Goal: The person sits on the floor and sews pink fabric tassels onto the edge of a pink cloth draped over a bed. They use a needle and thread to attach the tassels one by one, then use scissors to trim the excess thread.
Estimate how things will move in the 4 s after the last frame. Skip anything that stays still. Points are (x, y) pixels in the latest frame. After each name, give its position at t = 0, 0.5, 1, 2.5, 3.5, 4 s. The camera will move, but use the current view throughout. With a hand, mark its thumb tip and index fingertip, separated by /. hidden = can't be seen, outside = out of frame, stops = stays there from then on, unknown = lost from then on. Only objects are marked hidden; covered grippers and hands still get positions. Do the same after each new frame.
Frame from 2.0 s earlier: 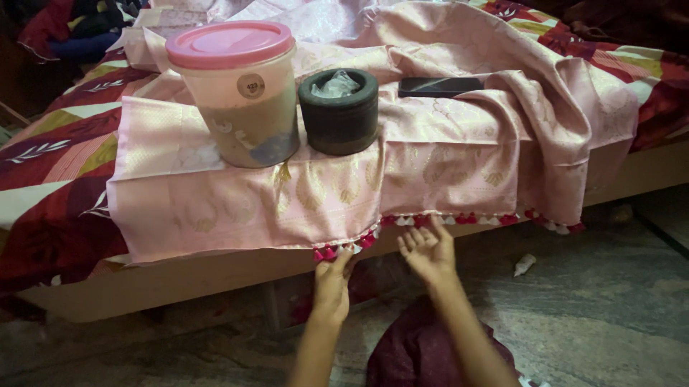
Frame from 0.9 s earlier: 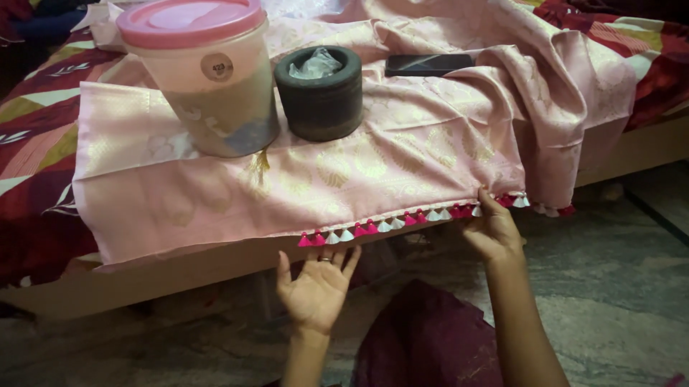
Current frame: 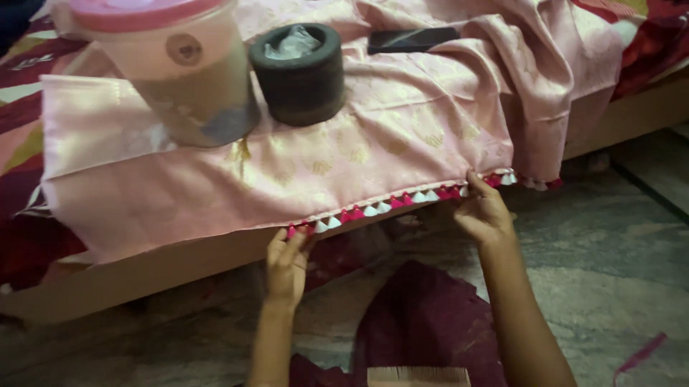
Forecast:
pink satin cloth with tassels: (364, 134) (326, 135) (353, 134) stops
white thread bundle: hidden outside outside (535, 341) (446, 343) (427, 367)
peach comb: (418, 377) (418, 377) (418, 377) (418, 377) (431, 339) (402, 351)
left hand: (299, 232)/(303, 226) (287, 234)/(308, 229) (317, 303)/(317, 297) (477, 352)/(482, 360) (391, 346)/(391, 355) outside
right hand: (473, 175)/(470, 174) (517, 332)/(512, 331) outside (583, 322)/(581, 324) (477, 369)/(466, 345) (451, 354)/(437, 346)

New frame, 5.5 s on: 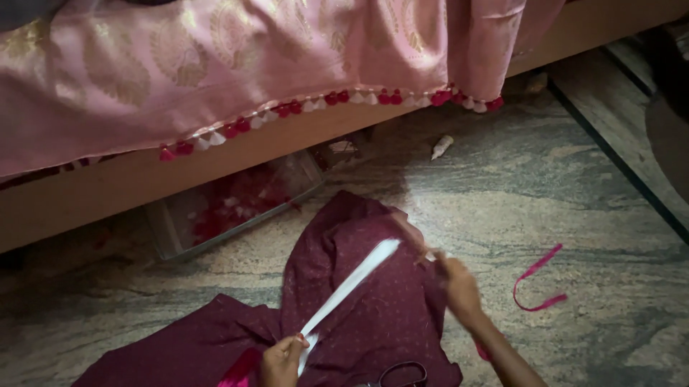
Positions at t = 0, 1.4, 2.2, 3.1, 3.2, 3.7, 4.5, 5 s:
white thread bundle: (344, 290) (321, 274) (319, 287) (308, 286) (310, 282) (323, 284) (345, 307) (343, 307)
peach comb: (415, 236) (398, 347) stops
left hand: (300, 338)/(306, 345) (278, 296)/(287, 301) (273, 330)/(286, 336) (231, 305)/(244, 311) (231, 304)/(243, 310) (252, 308)/(264, 314) (287, 319)/(291, 325) (286, 321)/(291, 329)
right hand: (433, 274)/(425, 262) (358, 271)/(348, 284) (335, 303)/(331, 301) (392, 272)/(385, 275) (398, 267)/(394, 271) (414, 258)/(413, 260) (436, 298)/(431, 290) (410, 276)/(407, 274)

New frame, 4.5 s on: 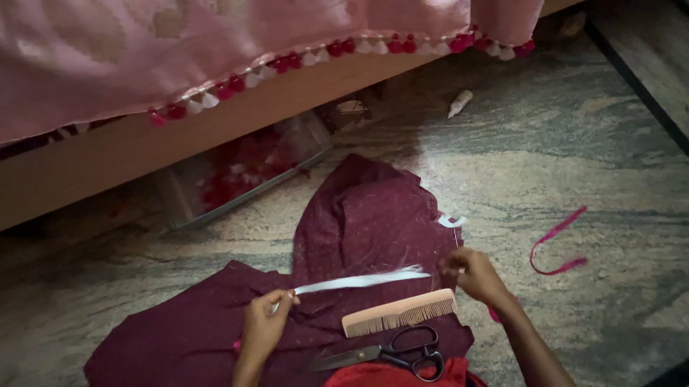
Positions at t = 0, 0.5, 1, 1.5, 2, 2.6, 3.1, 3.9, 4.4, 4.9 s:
white thread bundle: (350, 282) (347, 281) (345, 279) (326, 282) (306, 224) (299, 133) (282, 121) (269, 88) (292, 73) (310, 53)
left hand: (290, 292)/(295, 298) (288, 295)/(294, 302) (286, 293)/(292, 299) (304, 284)/(307, 289) (290, 211)/(294, 219) (237, 83)/(246, 104) (197, 31)/(222, 64) outside outside outside
right hand: (445, 273)/(440, 266) (418, 251)/(415, 249) (436, 268)/(428, 269) (356, 278)/(348, 269) (348, 240)/(343, 230) (331, 161)/(323, 145) (338, 160)/(335, 139) (364, 138)/(350, 121) (331, 163)/(323, 146) (376, 196)/(364, 186)

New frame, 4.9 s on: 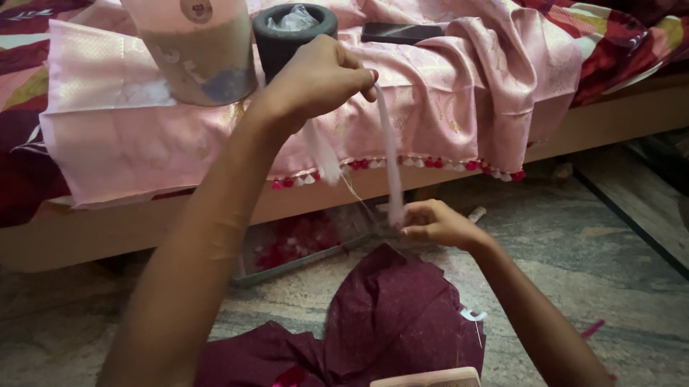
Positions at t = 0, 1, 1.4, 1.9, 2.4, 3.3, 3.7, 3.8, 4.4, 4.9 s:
white thread bundle: (388, 140) (313, 223) (362, 210) (349, 223) (332, 212) (337, 213) (337, 218) (338, 219) (342, 221) (338, 217)
left hand: (371, 80)/(369, 96) (276, 213)/(273, 218) (377, 213)/(386, 227) (342, 159)/(362, 150) (338, 157)/(365, 153) (325, 153)/(350, 149) (323, 154)/(344, 150) (325, 155)/(343, 151) (320, 155)/(343, 154) (314, 158)/(349, 170)
right hand: (405, 230)/(398, 225) (383, 213)/(386, 226) (362, 191)/(365, 194) (362, 195)/(358, 186) (342, 200)/(339, 192) (349, 199)/(347, 198) (345, 189)/(338, 185) (339, 196)/(333, 188) (337, 203)/(331, 204) (374, 269)/(368, 271)

